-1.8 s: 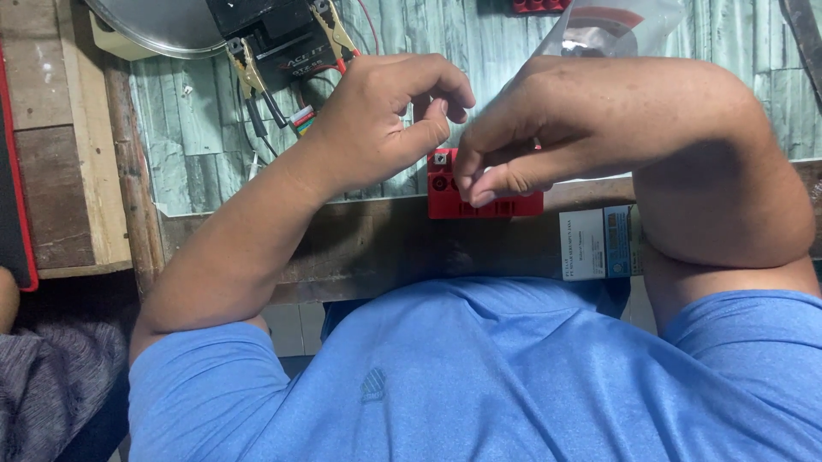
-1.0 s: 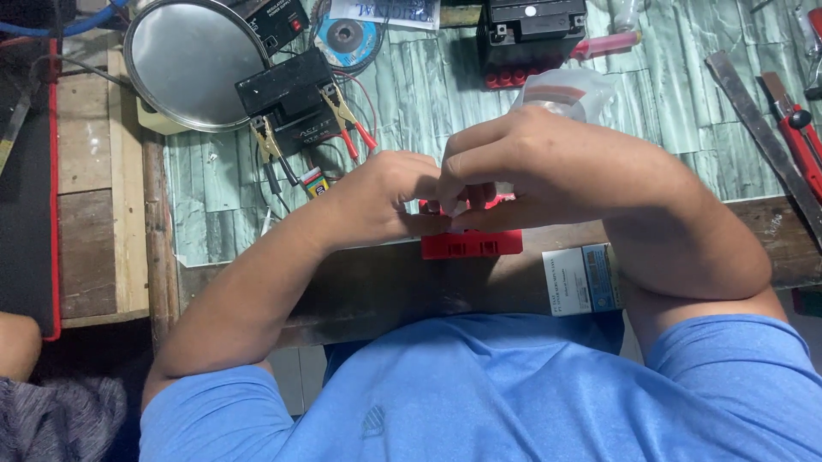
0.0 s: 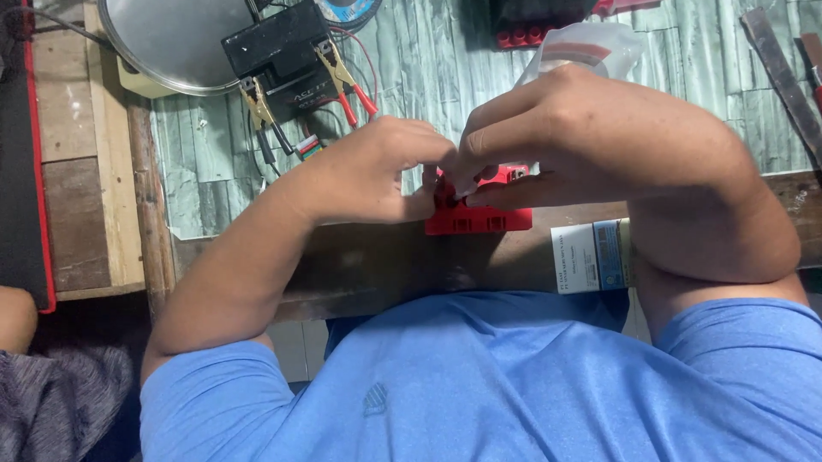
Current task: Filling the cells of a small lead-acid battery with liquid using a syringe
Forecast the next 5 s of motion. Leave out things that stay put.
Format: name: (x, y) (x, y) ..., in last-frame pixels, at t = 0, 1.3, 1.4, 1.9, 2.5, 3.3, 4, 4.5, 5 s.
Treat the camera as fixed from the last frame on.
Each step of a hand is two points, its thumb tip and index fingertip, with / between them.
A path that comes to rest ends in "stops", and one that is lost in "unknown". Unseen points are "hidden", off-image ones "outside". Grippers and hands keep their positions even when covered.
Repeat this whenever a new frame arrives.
slim clear plastic syringe: (462, 190) (459, 193) (459, 193) (470, 180) stops
left hand: (436, 198)/(446, 192) (449, 203)/(446, 188) (452, 202)/(453, 186) (458, 208)/(472, 181) (459, 205)/(469, 184) (458, 204)/(477, 178) stops
right hand: (471, 198)/(470, 186) (458, 195)/(451, 187) (465, 194)/(449, 182) (462, 174)/(475, 156) (470, 179)/(478, 148) (463, 175)/(478, 146) (465, 174)/(480, 146) (469, 166)/(482, 148) (472, 164)/(493, 148)

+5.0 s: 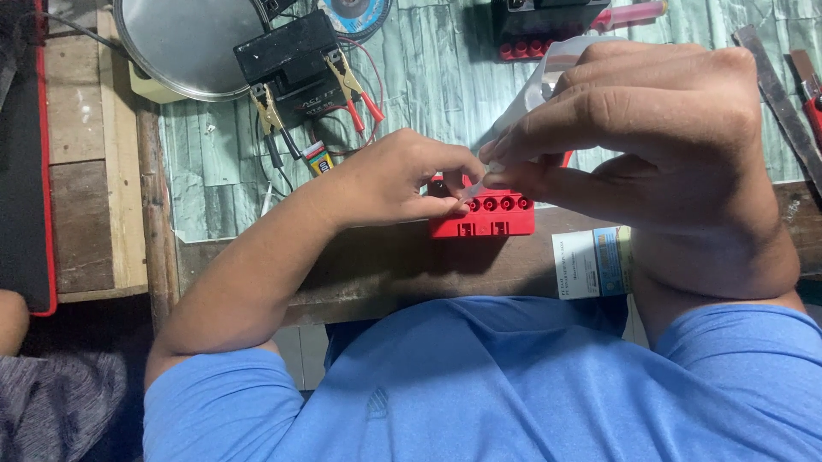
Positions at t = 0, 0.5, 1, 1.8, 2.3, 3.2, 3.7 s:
slim clear plastic syringe: (480, 182) (479, 183) (480, 184) (481, 185) (481, 184) (489, 154) (516, 121)
left hand: (459, 209)/(477, 185) (461, 209)/(475, 193) (462, 208)/(476, 192) (433, 195)/(481, 183) (427, 184)/(460, 178) (435, 173)/(475, 144) (428, 165)/(478, 130)
right hand: (481, 167)/(501, 152) (481, 157)/(494, 149) (480, 159)/(496, 146) (489, 176)/(486, 149) (483, 212)/(454, 178) (476, 178)/(468, 132) (519, 132)/(522, 104)

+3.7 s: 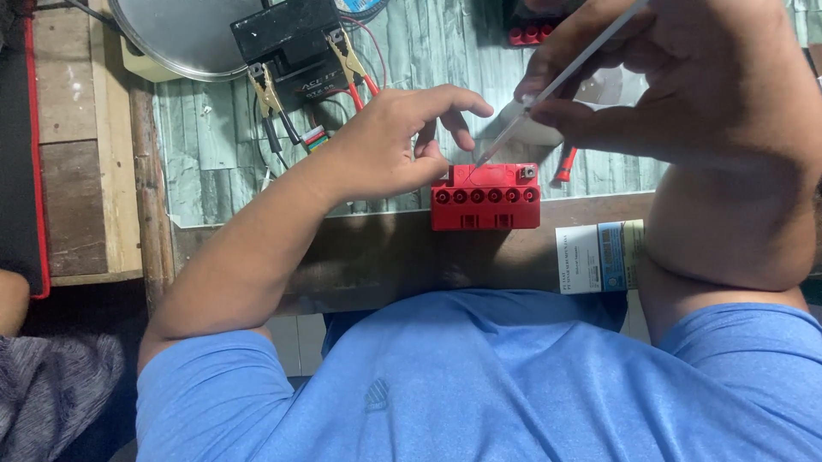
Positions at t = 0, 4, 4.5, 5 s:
slim clear plastic syringe: (529, 105) hidden hidden (632, 41)
left hand: (433, 151)/(487, 116) (435, 150)/(482, 142) (438, 147)/(481, 142) (438, 122)/(475, 113)

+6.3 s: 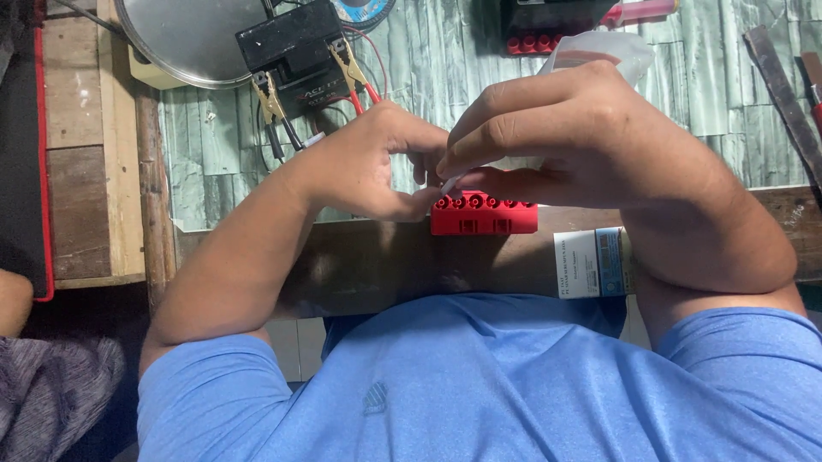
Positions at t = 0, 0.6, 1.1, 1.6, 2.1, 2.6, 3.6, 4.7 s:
left hand: (443, 200)/(444, 192) (442, 213)/(443, 197) (446, 213)/(442, 196) (446, 208)/(443, 192) (450, 201)/(447, 188) (457, 203)/(453, 187) (464, 199)/(465, 170) (443, 202)/(444, 192)
right hand: (461, 192)/(446, 170) (463, 195)/(444, 176) (459, 193)/(441, 174) (453, 195)/(436, 176) (450, 193)/(437, 176) (453, 195)/(444, 181) (461, 194)/(453, 176) (444, 200)/(438, 187)

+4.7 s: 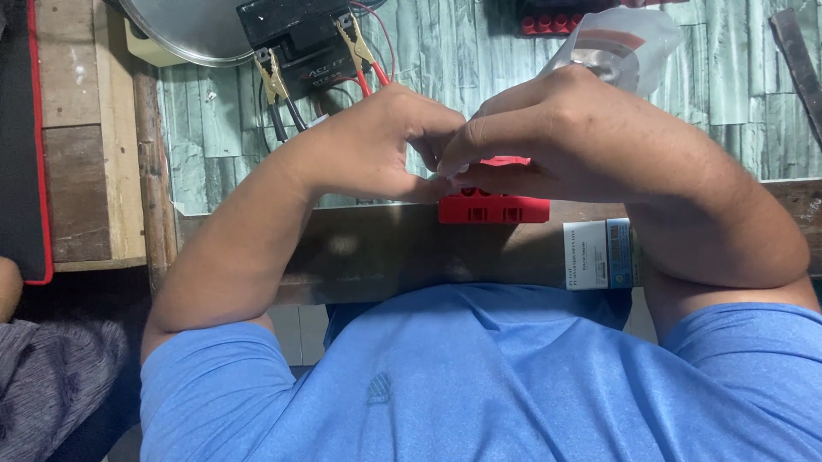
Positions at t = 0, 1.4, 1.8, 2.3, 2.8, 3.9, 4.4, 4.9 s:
left hand: (453, 190)/(454, 179) (453, 183)/(450, 183) (453, 182)/(460, 178) (448, 179)/(451, 173) (450, 189)/(458, 172) (448, 192)/(464, 167) (447, 192)/(470, 174) (453, 194)/(448, 182)
right hand: (456, 188)/(450, 174) (457, 181)/(441, 169) (450, 171)/(451, 149) (457, 154)/(485, 117) (455, 155)/(490, 123) (466, 165)/(487, 129) (475, 184)/(468, 150) (454, 218)/(427, 79)

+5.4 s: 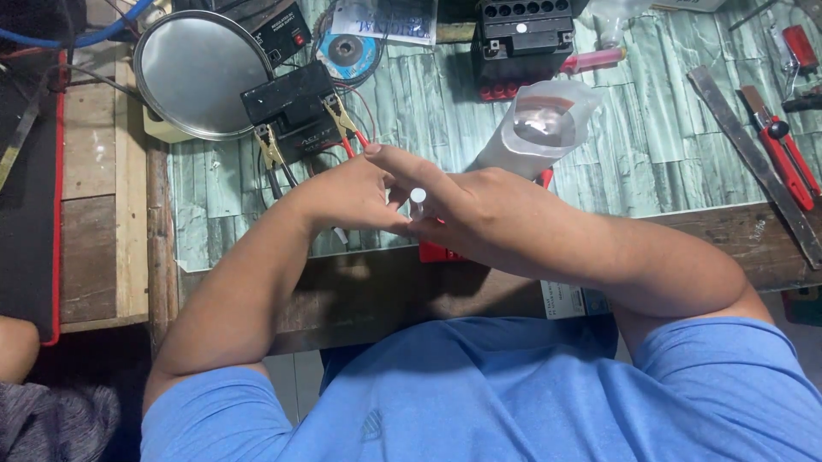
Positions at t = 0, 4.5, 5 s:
left hand: (418, 228)/(411, 210) (440, 210)/(444, 187) (435, 217)/(444, 189)

